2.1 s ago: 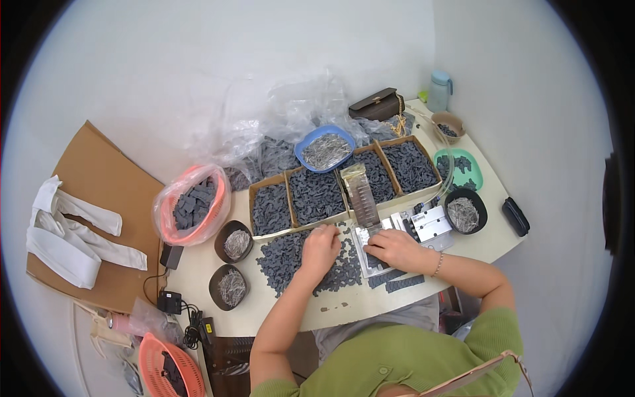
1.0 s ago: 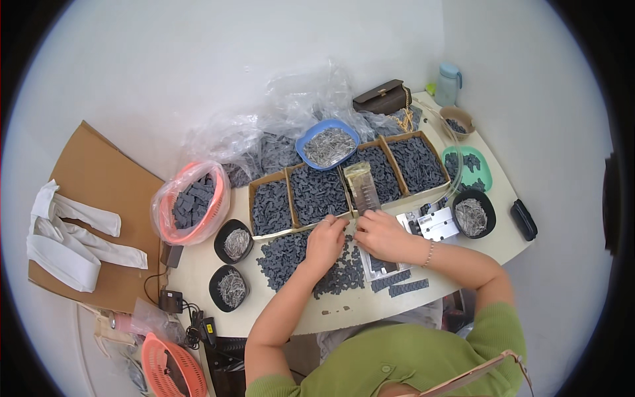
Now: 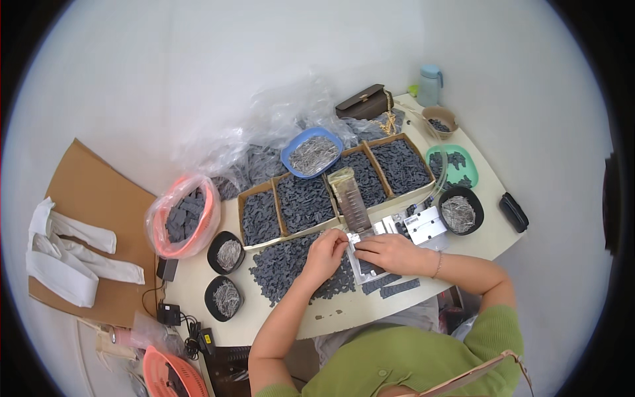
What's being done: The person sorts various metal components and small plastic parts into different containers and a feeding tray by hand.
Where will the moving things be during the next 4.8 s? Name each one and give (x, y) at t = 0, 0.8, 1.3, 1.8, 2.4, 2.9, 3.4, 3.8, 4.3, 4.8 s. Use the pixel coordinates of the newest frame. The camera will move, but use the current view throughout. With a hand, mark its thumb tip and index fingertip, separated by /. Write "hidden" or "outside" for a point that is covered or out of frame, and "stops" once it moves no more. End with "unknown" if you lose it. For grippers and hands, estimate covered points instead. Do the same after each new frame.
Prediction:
left hand: (347, 246)/(345, 240) (353, 261)/(355, 246) (341, 276)/(335, 257) (225, 303)/(222, 299) (260, 285)/(257, 285) (371, 272)/(370, 264) (364, 287)/(357, 259) (234, 254)/(230, 250) (230, 261)/(228, 258) (234, 250)/(232, 250)
right hand: (373, 259)/(362, 252) (453, 161)/(452, 160) (365, 238)/(363, 235) (372, 256)/(364, 245) (458, 217)/(459, 212) (453, 221)/(456, 218) (385, 271)/(381, 258) (377, 259)/(370, 239) (315, 170)/(312, 168) (318, 160)/(319, 159)

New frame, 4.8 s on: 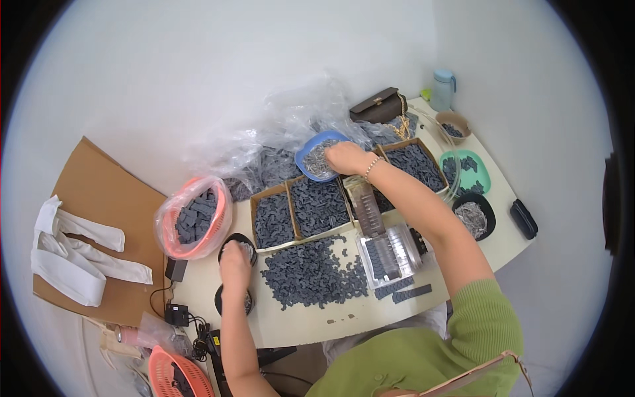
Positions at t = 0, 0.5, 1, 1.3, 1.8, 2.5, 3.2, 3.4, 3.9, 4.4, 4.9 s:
hinged metal press lid with taped end: (364, 206) (364, 206) (364, 206) (364, 206) (364, 206) (364, 206) (364, 206) (369, 216) (382, 256) (379, 251) (364, 204)
left hand: (246, 251)/(243, 251) (379, 270)/(385, 263) (367, 271)/(371, 252) (381, 270)/(377, 247) (383, 271)/(377, 246) (386, 290)/(377, 261) (373, 270)/(360, 243) (354, 272)/(342, 248) (344, 277)/(335, 254) (366, 291)/(366, 271) (375, 281)/(374, 275)
right hand: (332, 162)/(333, 161) (351, 156)/(353, 155) (385, 253)/(381, 248) (396, 254)/(387, 243) (395, 257)/(384, 243) (397, 266)/(390, 257) (354, 169)/(357, 161) (371, 210)/(370, 197) (396, 297)/(386, 286) (394, 261)/(388, 255) (381, 182)/(375, 159)

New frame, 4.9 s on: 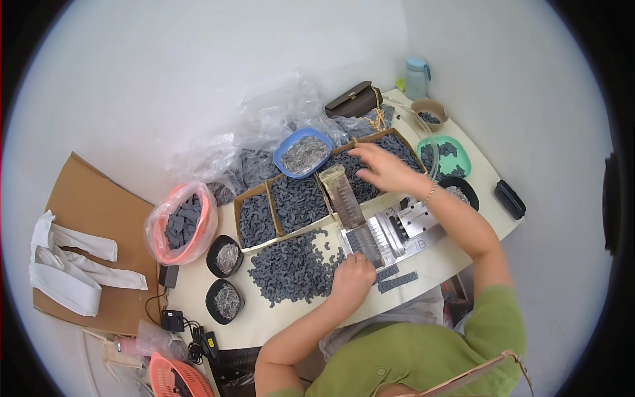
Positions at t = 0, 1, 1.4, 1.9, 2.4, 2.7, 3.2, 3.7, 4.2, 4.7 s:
left hand: (362, 272)/(360, 266) (263, 219)/(261, 214) (273, 220)/(272, 217) (362, 272)/(364, 266) (303, 236)/(303, 230) (297, 208)/(298, 205) (336, 243)/(339, 237) (362, 267)/(360, 258) (365, 266)/(362, 256) (362, 272)/(361, 261)
right hand: (359, 174)/(352, 152) (396, 157)/(390, 153) (398, 208)/(391, 203) (377, 254)/(370, 250) (379, 273)/(367, 265) (377, 275)/(365, 266) (370, 207)/(368, 206) (357, 171)/(354, 171) (369, 248)/(370, 242) (369, 260)/(367, 252)

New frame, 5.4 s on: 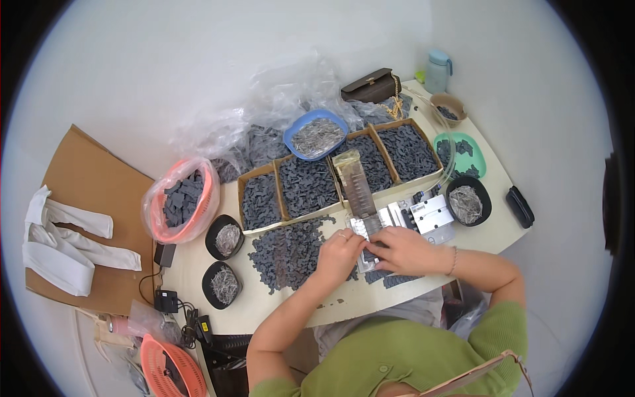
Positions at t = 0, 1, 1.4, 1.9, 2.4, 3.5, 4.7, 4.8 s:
left hand: (362, 245)/(360, 241) (340, 290)/(318, 250) (337, 268)/(328, 238) (335, 274)/(339, 269) (351, 245)/(351, 239) (324, 228)/(326, 223) (359, 239)/(358, 228) (360, 240)/(359, 227)
right hand: (378, 260)/(373, 246) (341, 232)/(340, 229) (374, 247)/(371, 241) (351, 267)/(351, 264) (377, 229)/(372, 225) (410, 203)/(403, 197) (387, 225)/(385, 221) (382, 225)/(382, 221)

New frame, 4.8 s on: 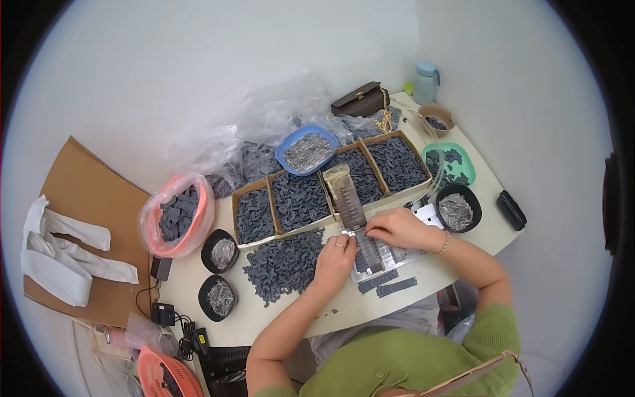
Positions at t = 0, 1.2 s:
left hand: (353, 251)/(352, 239) (221, 296)/(217, 296)
right hand: (374, 236)/(373, 232) (458, 215)/(458, 209)

